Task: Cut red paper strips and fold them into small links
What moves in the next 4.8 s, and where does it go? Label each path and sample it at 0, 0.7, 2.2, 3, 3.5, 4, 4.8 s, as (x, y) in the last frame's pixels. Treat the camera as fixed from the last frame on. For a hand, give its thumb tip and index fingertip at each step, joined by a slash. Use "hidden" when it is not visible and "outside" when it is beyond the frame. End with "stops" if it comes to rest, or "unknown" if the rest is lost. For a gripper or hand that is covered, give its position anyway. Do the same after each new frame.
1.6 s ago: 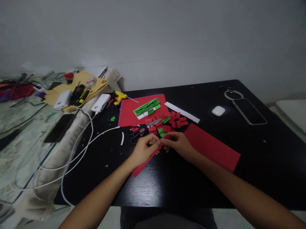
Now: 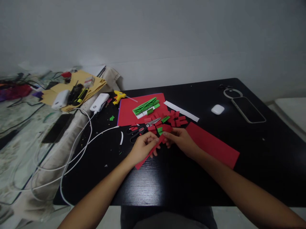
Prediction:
red paper strip: (154, 148) (157, 144) (157, 146) (157, 146) (157, 146) (161, 139) (163, 137)
right hand: (163, 133)/(164, 138) (160, 138)/(161, 142) (160, 139)/(160, 143) (161, 135)/(165, 142) (168, 126)/(169, 132) (164, 132)/(167, 137) (159, 137)/(160, 142)

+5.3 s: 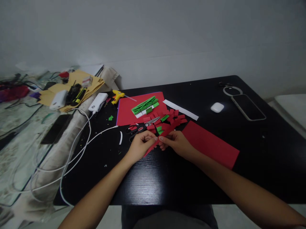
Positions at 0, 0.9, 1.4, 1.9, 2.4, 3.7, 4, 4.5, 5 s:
red paper strip: (161, 137) (159, 140) (161, 139) (162, 138) (167, 132) (175, 126) (176, 125) (178, 123) (171, 128)
left hand: (160, 138)/(157, 140) (158, 138)/(157, 141) (159, 139)/(159, 142) (160, 139)/(159, 141) (160, 138)/(157, 140) (158, 136)/(155, 138) (157, 135)/(154, 136) (150, 131)/(149, 133) (158, 136)/(156, 138)
right hand: (158, 138)/(159, 142) (159, 138)/(160, 141) (159, 137)/(162, 140) (159, 137)/(163, 142) (159, 135)/(162, 139) (162, 132)/(162, 136) (164, 130)/(163, 133) (166, 126)/(166, 129) (161, 134)/(162, 137)

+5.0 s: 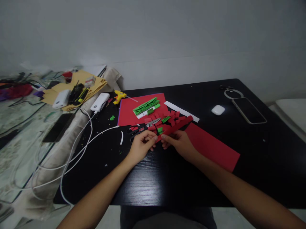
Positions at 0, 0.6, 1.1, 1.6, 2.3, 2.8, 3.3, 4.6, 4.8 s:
red paper strip: (172, 130) (169, 132) (168, 133) (165, 134) (161, 139) (156, 146) (157, 143) (161, 148) (164, 140)
left hand: (159, 137)/(157, 138) (161, 138)/(158, 140) (160, 138)/(157, 140) (160, 139)/(158, 141) (160, 139)/(158, 141) (161, 140)/(159, 142) (161, 138)/(161, 137) (165, 144)/(157, 140) (165, 146)/(159, 140)
right hand: (162, 135)/(163, 138) (161, 137)/(161, 139) (161, 137)/(162, 138) (162, 135)/(164, 138) (168, 128)/(171, 133) (162, 134)/(165, 140) (162, 138)/(160, 136) (161, 138)/(163, 136) (164, 132)/(167, 132)

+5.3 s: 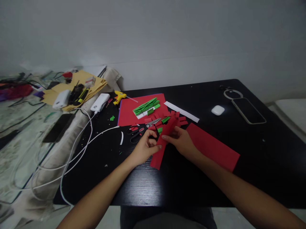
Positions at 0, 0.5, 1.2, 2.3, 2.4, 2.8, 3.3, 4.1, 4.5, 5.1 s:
red paper strip: (164, 141) (166, 144) (166, 140) (164, 141) (164, 141) (165, 141) (157, 148) (157, 146) (155, 145) (158, 146)
left hand: (164, 146)/(155, 138) (159, 156)/(170, 152) (167, 157)/(169, 156) (154, 141)/(166, 162) (156, 143)/(165, 164) (163, 160)/(169, 162) (163, 155)/(167, 141) (155, 139)/(155, 126) (155, 136)/(154, 131) (157, 139)/(153, 132)
right hand: (162, 137)/(163, 131) (168, 128)/(171, 125) (168, 128)/(173, 125) (174, 122)/(176, 121) (174, 122)/(175, 121) (175, 122)/(174, 120) (165, 134)/(163, 127) (158, 143)/(155, 144) (157, 149)/(156, 151) (163, 140)/(159, 141)

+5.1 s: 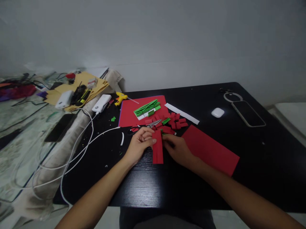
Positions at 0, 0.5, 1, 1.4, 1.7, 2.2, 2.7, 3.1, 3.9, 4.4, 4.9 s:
red paper strip: (158, 147) (155, 140) (157, 141) (156, 140) (156, 139) (158, 140) (160, 146) (161, 145) (165, 146) (165, 146) (164, 149)
left hand: (157, 140)/(153, 133) (155, 139)/(155, 126) (157, 139)/(157, 129) (156, 138)/(150, 128) (157, 140)/(154, 130) (161, 144)/(158, 137) (158, 140)/(159, 134) (158, 140)/(158, 135) (160, 140)/(157, 139) (159, 139)/(157, 138) (160, 141)/(161, 141)
right hand: (163, 142)/(159, 142) (163, 143)/(158, 144) (158, 146)/(157, 142) (159, 146)/(160, 140) (163, 138)/(165, 132) (163, 138)/(165, 133) (161, 140)/(163, 134) (162, 139)/(163, 134) (162, 139)/(162, 136) (162, 140)/(161, 136) (161, 144)/(163, 135)

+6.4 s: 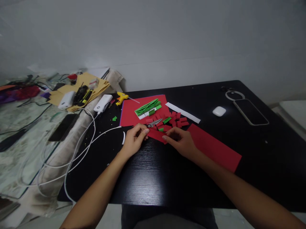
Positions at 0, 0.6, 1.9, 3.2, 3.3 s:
right hand: (163, 137)/(167, 137) (163, 136)/(169, 134) (161, 143)/(165, 143) (165, 136)/(170, 131) (165, 136)/(170, 131)

